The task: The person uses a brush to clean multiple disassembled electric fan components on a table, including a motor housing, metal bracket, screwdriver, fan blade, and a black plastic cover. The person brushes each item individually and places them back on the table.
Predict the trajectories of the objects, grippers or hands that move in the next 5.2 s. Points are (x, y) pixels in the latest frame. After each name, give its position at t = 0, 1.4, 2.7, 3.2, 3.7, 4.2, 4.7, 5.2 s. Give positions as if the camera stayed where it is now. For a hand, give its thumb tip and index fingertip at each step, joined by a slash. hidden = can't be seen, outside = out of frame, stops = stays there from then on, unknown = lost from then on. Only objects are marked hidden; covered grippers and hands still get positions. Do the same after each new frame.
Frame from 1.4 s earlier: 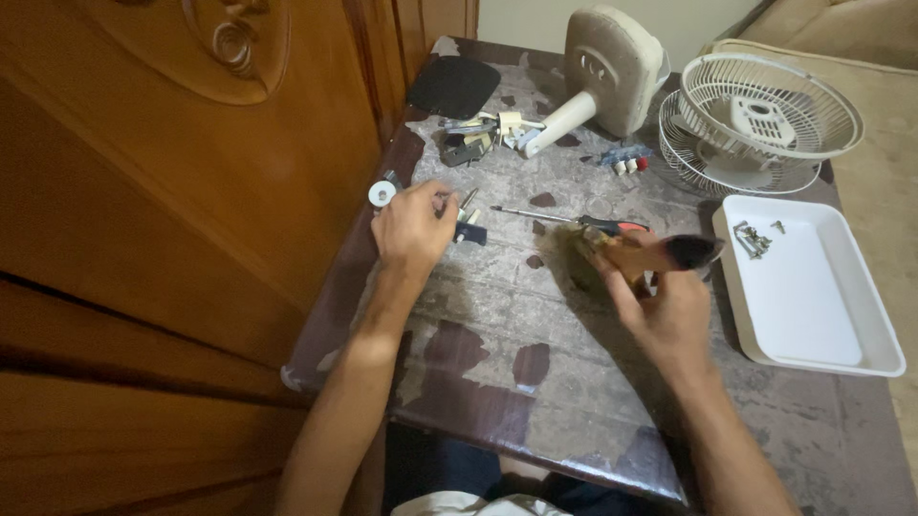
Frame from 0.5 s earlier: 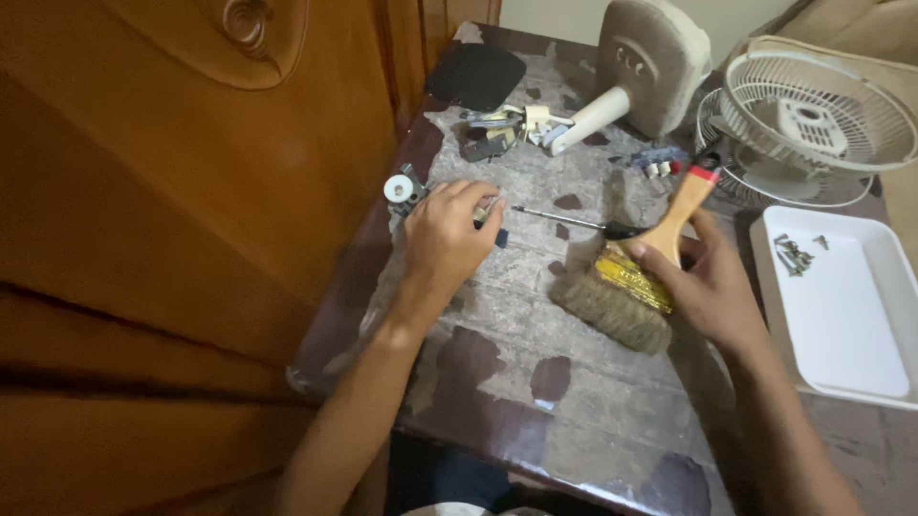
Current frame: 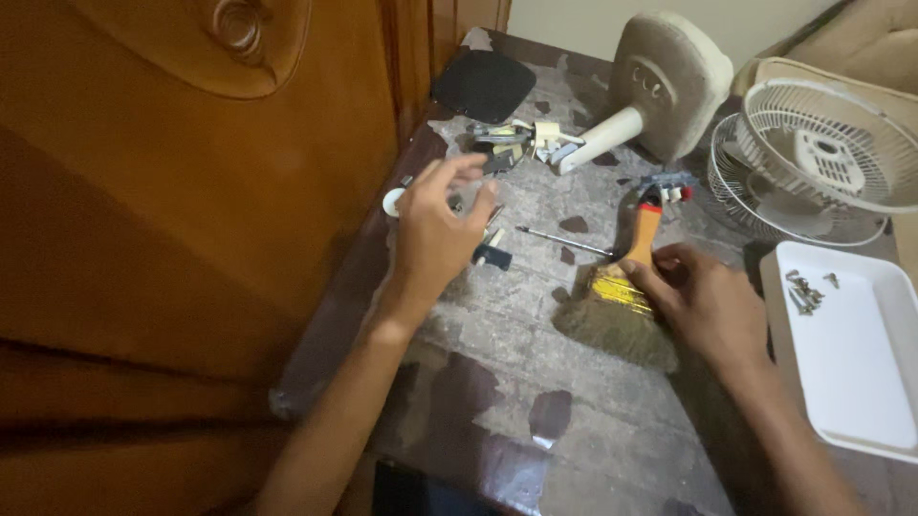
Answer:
paintbrush with orange handle: (631, 272) hidden (615, 367) (574, 319) (668, 288) (710, 262) (693, 265) (568, 304)
black plastic cover plate: (483, 85) (555, 200) (528, 262) (509, 277) (518, 295) (542, 258) (538, 258) (564, 244)
left hand: (494, 187)/(482, 161) (505, 146)/(539, 171) (477, 238)/(486, 226) (463, 256)/(473, 244) (478, 265)/(489, 251) (500, 243)/(500, 208) (493, 230)/(496, 195) (512, 229)/(514, 192)
right hand: (627, 266)/(660, 257) (615, 207)/(618, 198) (586, 210)/(583, 210) (564, 311)/(605, 315) (665, 269)/(680, 260) (674, 258)/(690, 257) (662, 258)/(684, 236) (566, 319)/(565, 294)

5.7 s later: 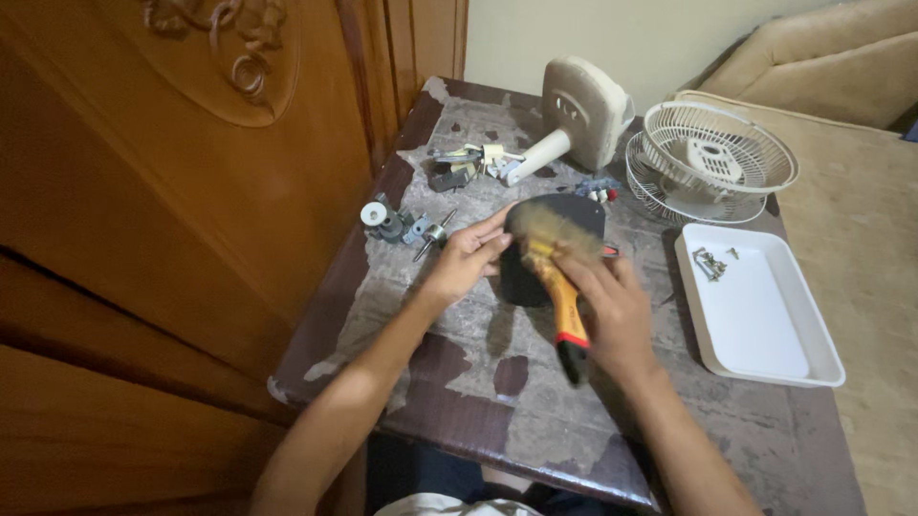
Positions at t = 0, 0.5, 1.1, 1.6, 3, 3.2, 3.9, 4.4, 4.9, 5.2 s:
paintbrush with orange handle: (555, 277) (639, 243) (652, 259) (569, 281) (587, 268) (531, 303) (587, 262) (654, 252) (585, 273) (653, 258)
black plastic cover plate: (552, 247) (560, 248) (561, 245) (575, 239) (548, 241) (564, 244) (550, 245) (555, 245) (569, 241) (560, 248)
right hand: (578, 291)/(567, 258) (626, 261)/(638, 229) (615, 257)/(644, 224) (548, 294)/(564, 254) (591, 283)/(584, 247) (543, 318)/(536, 290) (595, 290)/(602, 242) (632, 254)/(651, 231) (566, 288)/(576, 263) (623, 258)/(642, 237)

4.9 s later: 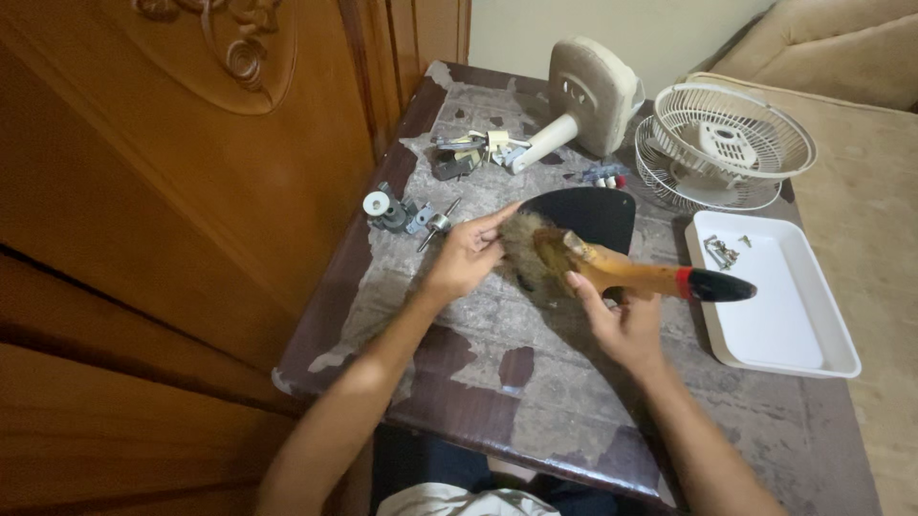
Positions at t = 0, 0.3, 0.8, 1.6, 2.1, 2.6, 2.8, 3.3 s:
paintbrush with orange handle: (595, 264) (669, 248) (590, 267) (582, 276) (744, 239) (745, 242) (743, 242) (704, 240)
black plastic cover plate: (578, 229) (568, 236) (573, 218) (565, 211) (545, 186) (572, 226) (562, 237) (550, 250)
left hand: (510, 243)/(523, 197) (518, 239)/(522, 201) (505, 237)/(508, 195) (509, 228)/(508, 183) (495, 208)/(491, 187) (511, 238)/(517, 225) (518, 256)/(527, 247) (512, 287)/(521, 275)
right hand: (575, 279)/(586, 252) (635, 247)/(656, 225) (567, 282)/(585, 250) (563, 290)/(575, 242) (706, 227)/(754, 196) (707, 228)/(750, 199) (704, 229)/(745, 200) (663, 242)/(683, 209)

